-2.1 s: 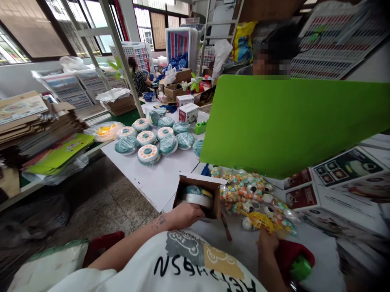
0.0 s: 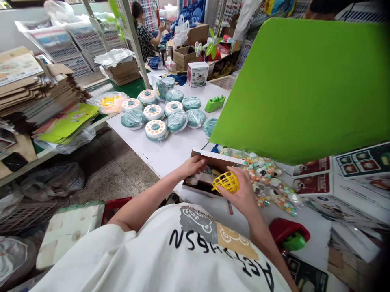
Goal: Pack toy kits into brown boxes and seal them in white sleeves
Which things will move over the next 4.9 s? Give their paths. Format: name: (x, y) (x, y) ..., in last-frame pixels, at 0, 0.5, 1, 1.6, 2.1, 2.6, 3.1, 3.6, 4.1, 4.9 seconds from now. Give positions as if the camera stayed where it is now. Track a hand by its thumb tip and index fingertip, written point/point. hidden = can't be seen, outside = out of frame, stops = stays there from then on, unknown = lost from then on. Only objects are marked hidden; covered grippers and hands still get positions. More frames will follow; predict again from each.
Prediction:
pair of yellow plastic baskets: (226, 182) (212, 188) (211, 188) hidden hidden hidden hidden hidden hidden hidden
left hand: (210, 160)/(207, 162) (203, 164)/(202, 162) (191, 170)/(187, 161) (184, 168)/(193, 166) (187, 183)/(190, 177) (185, 187)/(191, 180) (201, 197)/(212, 182) (204, 198)/(210, 176) (207, 193)/(209, 173) (207, 184)/(209, 170)
right hand: (220, 184)/(228, 168) (219, 189)/(214, 185) unknown

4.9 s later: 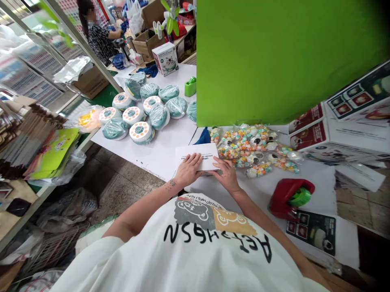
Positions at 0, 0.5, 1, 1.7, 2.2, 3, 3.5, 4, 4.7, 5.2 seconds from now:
white toy box with brown interior: (197, 160) (198, 159) (200, 157) (199, 156) (195, 155) (190, 155) (191, 154) (187, 155) (177, 160) (146, 155)
left hand: (203, 171)/(201, 158) (201, 171)/(201, 158) (201, 170)/(200, 161) (201, 170)/(201, 161) (198, 171)/(202, 162) (197, 169)/(202, 158) (195, 170)/(201, 165) (182, 151)/(186, 145) (168, 149)/(174, 147) (136, 154)/(142, 157)
right hand: (210, 171)/(212, 165) (263, 186)/(263, 182) (294, 211)/(293, 208) (285, 220)/(284, 224) unknown

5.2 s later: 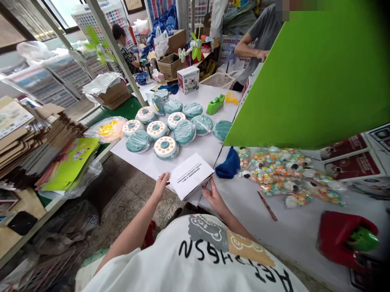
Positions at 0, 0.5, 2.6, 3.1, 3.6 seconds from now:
white toy box with brown interior: (191, 178) (189, 170) (233, 169) stops
white toy box with green panel: (373, 270) (373, 270) outside outside outside
left hand: (169, 173)/(171, 175) (196, 184)/(204, 176) (283, 208)/(287, 210) (288, 217)/(295, 223) outside

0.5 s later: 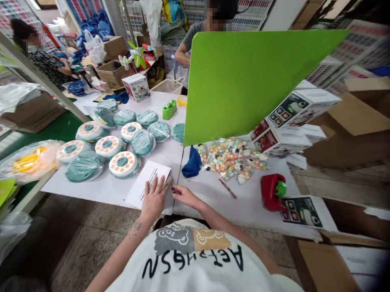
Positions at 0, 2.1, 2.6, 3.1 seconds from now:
white toy box with brown interior: (149, 186) (191, 170) stops
white toy box with green panel: (307, 213) outside (376, 212) (336, 165)
left hand: (164, 195)/(170, 183) (236, 189)/(239, 189) (240, 194)/(246, 197) (322, 158)/(313, 152)

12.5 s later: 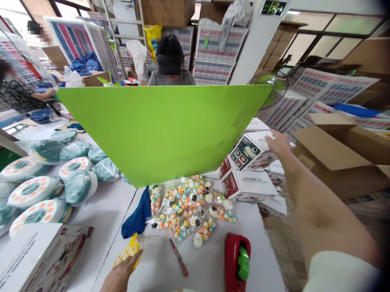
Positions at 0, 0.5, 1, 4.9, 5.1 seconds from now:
white toy box with red panel: (249, 186) (249, 186) (245, 187) outside outside
left hand: (127, 274)/(142, 252) (125, 278)/(142, 256) (126, 284)/(142, 261) outside outside

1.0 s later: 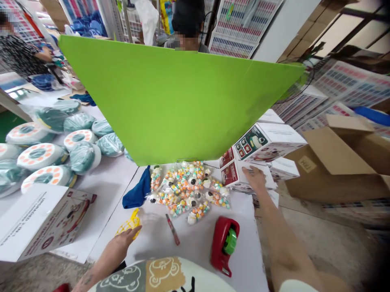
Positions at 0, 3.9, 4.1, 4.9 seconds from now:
white toy box with red panel: (245, 177) outside outside outside
left hand: (126, 243)/(141, 227) outside/(160, 281) outside/(153, 277) outside/(140, 255)
right hand: (244, 169)/(250, 167) outside outside outside

